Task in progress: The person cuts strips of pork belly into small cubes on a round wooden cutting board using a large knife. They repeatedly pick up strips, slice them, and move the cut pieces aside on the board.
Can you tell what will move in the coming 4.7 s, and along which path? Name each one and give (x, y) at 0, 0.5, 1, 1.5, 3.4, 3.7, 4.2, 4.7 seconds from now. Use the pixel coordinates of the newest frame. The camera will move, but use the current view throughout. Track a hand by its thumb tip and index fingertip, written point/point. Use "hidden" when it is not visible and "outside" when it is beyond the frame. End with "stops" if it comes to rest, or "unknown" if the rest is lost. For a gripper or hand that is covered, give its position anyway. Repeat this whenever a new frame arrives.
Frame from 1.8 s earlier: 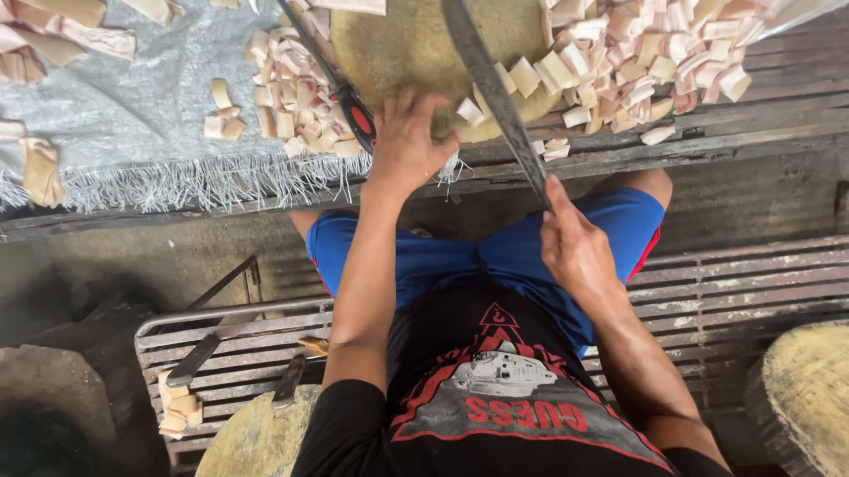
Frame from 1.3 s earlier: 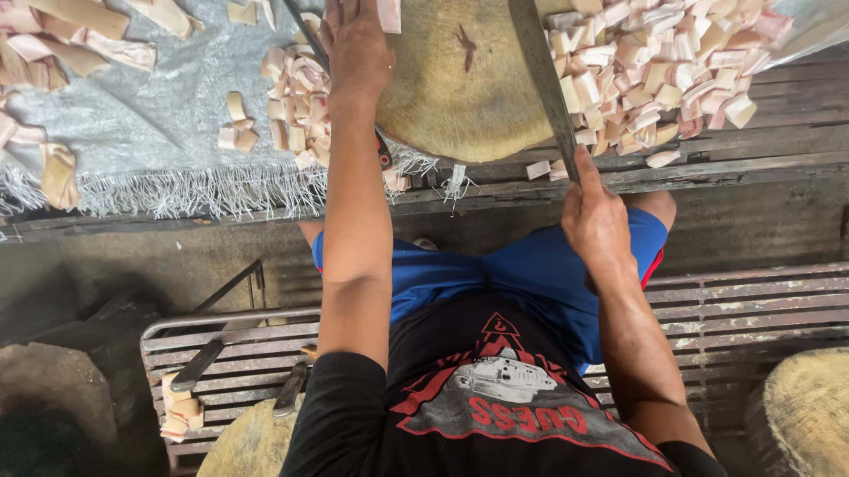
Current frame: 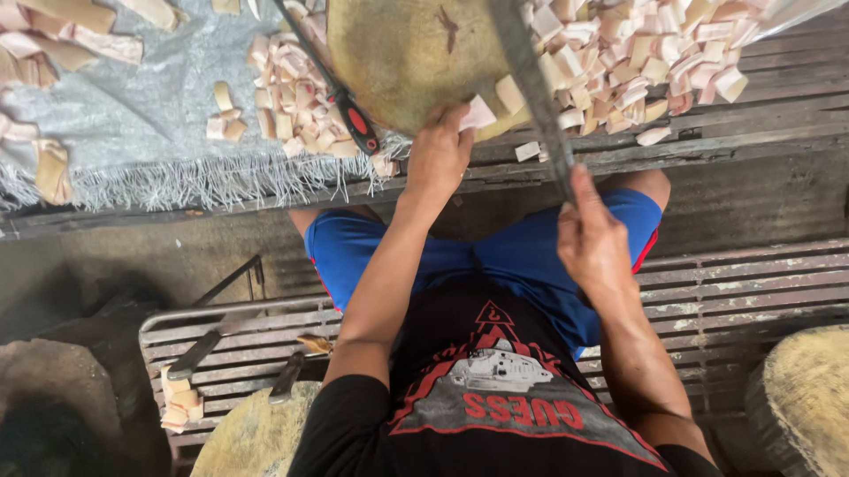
large knife: (547, 122) (542, 117) (529, 125) (564, 83) hidden hidden (560, 12) (560, 12)
bunch of pork belly strips: hidden hidden hidden hidden (227, 27) (227, 42) (221, 5) (408, 40)
left hand: (471, 132)/(465, 112) (467, 131)/(460, 110) (461, 132)/(453, 120) (453, 120)/(445, 89) (7, 18)/(29, 48) outside/(8, 54) outside outside
right hand: (570, 210)/(583, 168) (570, 209)/(583, 165) (561, 223)/(569, 183) (570, 136)/(575, 89) (19, 34)/outside (18, 42)/(18, 10) (48, 0)/outside outside

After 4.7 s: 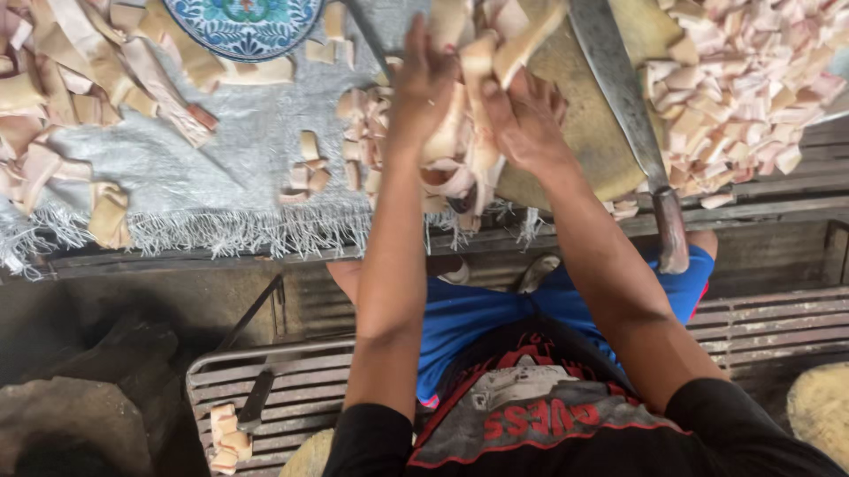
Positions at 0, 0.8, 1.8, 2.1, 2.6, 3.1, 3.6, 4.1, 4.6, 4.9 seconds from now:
large knife: (637, 133) (647, 181) (780, 253) (707, 233) (707, 235) (718, 235) (705, 232) (696, 232) (714, 232) (630, 232)
bunch of pork belly strips: (467, 106) (479, 158) stops
pork belly strip: hidden (619, 137) (641, 213) (634, 211) (625, 214) (623, 210) (633, 218) (628, 213) stops
left hand: (452, 55)/(422, 19) (605, 184)/(634, 134) (587, 233)/(606, 219) (587, 231)/(601, 219) (583, 232)/(599, 218) (591, 224)/(608, 213) (604, 237)/(616, 220) (606, 230)/(614, 216) stops
right hand: (484, 84)/(495, 72) (663, 231)/(690, 206) (764, 321)/(822, 309) (736, 320)/(769, 291) (734, 317)/(769, 289) (741, 319)/(774, 293) (739, 326)/(772, 294) (728, 318)/(759, 289) (741, 325)/(774, 297) (683, 317)/(693, 282)

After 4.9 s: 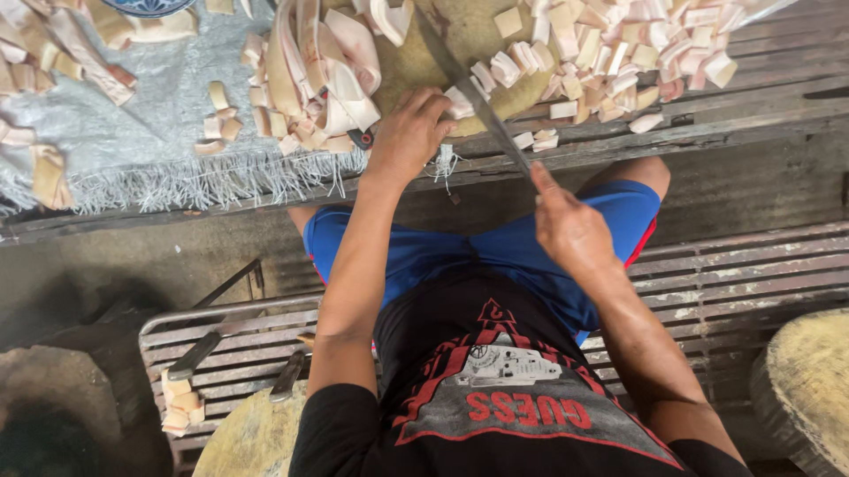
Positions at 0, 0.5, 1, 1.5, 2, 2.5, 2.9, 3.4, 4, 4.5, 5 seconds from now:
large knife: (496, 127) (517, 114) (591, 92) (580, 112) (584, 120) (563, 118) (540, 132) (575, 121) (582, 111) (580, 117) (554, 112)
pork belly strip: hidden (352, 52) (348, 54) (391, 59) (488, 32) (499, 85) (491, 84) (505, 100) (504, 102) stops
pork belly strip: hidden hidden hidden hidden hidden hidden (382, 29) (425, 34) (429, 47) stops
pork belly strip: hidden hidden hidden hidden (416, 64) (444, 55) stops
left hand: (450, 122)/(445, 102) (368, 91)/(329, 60) (337, 84)/(295, 41) (388, 52)/(378, 28) (456, 91)/(477, 46) (469, 94)/(463, 73) (418, 67)/(382, 27) (478, 92)/(479, 66) (478, 95)/(497, 70) (495, 137)/(485, 92) (473, 134)/(466, 99)
right hand: (538, 201)/(536, 160) (562, 181)/(561, 139) (598, 147)/(613, 106) (587, 172)/(598, 125) (588, 184)/(605, 140) (571, 181)/(587, 138) (565, 207)/(575, 166) (590, 196)/(602, 154) (594, 183)/(611, 139) (584, 202)/(603, 157) (576, 202)/(586, 157)

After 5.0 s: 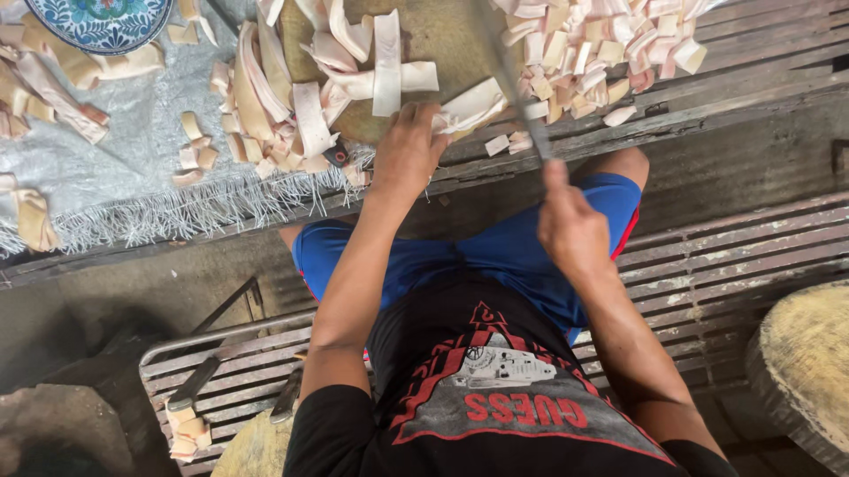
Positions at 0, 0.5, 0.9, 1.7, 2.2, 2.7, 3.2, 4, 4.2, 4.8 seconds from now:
large knife: (523, 113) (508, 112) (522, 112) (563, 126) (519, 136) (557, 83) (545, 109) (530, 113) (572, 113) (543, 115)
pork belly strip: (386, 64) (386, 64) (386, 64) (386, 64) (391, 48) (391, 49) (422, 67) (461, 101) (460, 100) (469, 94)
left hand: (446, 139)/(435, 105) (448, 125)/(442, 95) (465, 116)/(458, 88) (462, 116)/(447, 91) (432, 102)/(410, 71) (409, 96)/(374, 62) (433, 77)/(432, 46) (431, 115)/(430, 99) (438, 106)/(439, 89) (453, 101)/(449, 89)
right hand: (552, 201)/(557, 156) (543, 203)/(546, 154) (551, 208)/(557, 160) (571, 216)/(593, 183) (551, 227)/(559, 185) (572, 148)/(582, 103) (561, 176)/(571, 130) (564, 199)/(574, 158) (582, 195)/(597, 157) (555, 199)/(573, 159)

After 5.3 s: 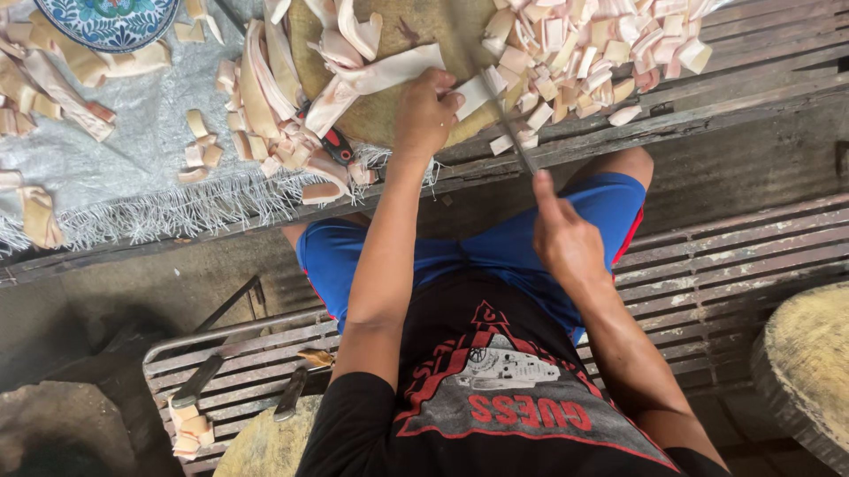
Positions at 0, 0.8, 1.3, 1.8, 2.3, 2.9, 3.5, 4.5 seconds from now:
large knife: (508, 130) (514, 149) (531, 116) (569, 109) (558, 114) (570, 119) (528, 103) (579, 114)
pork belly strip: (475, 93) (457, 105) hidden hidden hidden hidden hidden hidden
pork belly strip: (394, 69) (399, 67) (426, 107) (477, 107) (461, 110) (463, 100) (448, 101) (438, 117)
left hand: (459, 96)/(451, 81) (385, 89)/(385, 41) (429, 105)/(426, 97) (441, 142)/(429, 87) (426, 116)/(428, 97) (439, 106)/(438, 96) (453, 93)/(460, 79) (422, 146)/(412, 111)
right hand: (548, 214)/(557, 172) (556, 240)/(560, 200) (565, 191)/(567, 148) (585, 188)/(601, 148) (577, 196)/(591, 153) (571, 200)/(588, 162) (558, 182)/(561, 139) (578, 198)/(598, 163)

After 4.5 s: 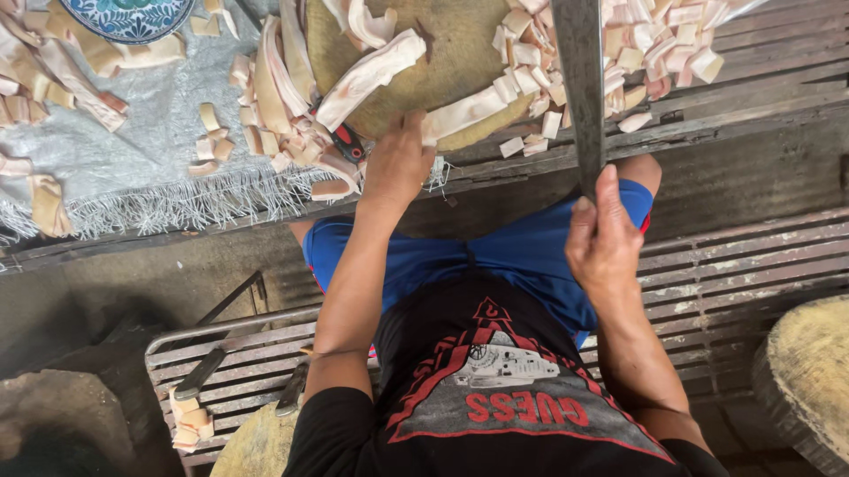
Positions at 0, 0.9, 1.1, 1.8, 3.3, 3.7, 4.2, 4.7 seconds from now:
large knife: (588, 119) (546, 131) (498, 139) (516, 141) (560, 112) (512, 123) (522, 113) (532, 115)
pork belly strip: (367, 76) (367, 76) (367, 76) (367, 76) (463, 118) (464, 121) (465, 110) (467, 106)
left hand: (430, 147)/(421, 111) (447, 143)/(432, 120) (447, 142)/(434, 121) (456, 138)/(438, 121) (449, 144)/(437, 107) (444, 161)/(433, 109) (452, 141)/(448, 101) (458, 129)/(454, 97)
right hand: (583, 203)/(605, 168) (556, 213)/(568, 174) (543, 220)/(541, 174) (536, 224)/(543, 185) (581, 194)/(596, 154) (550, 203)/(553, 159) (559, 199)/(563, 160) (564, 204)/(572, 164)

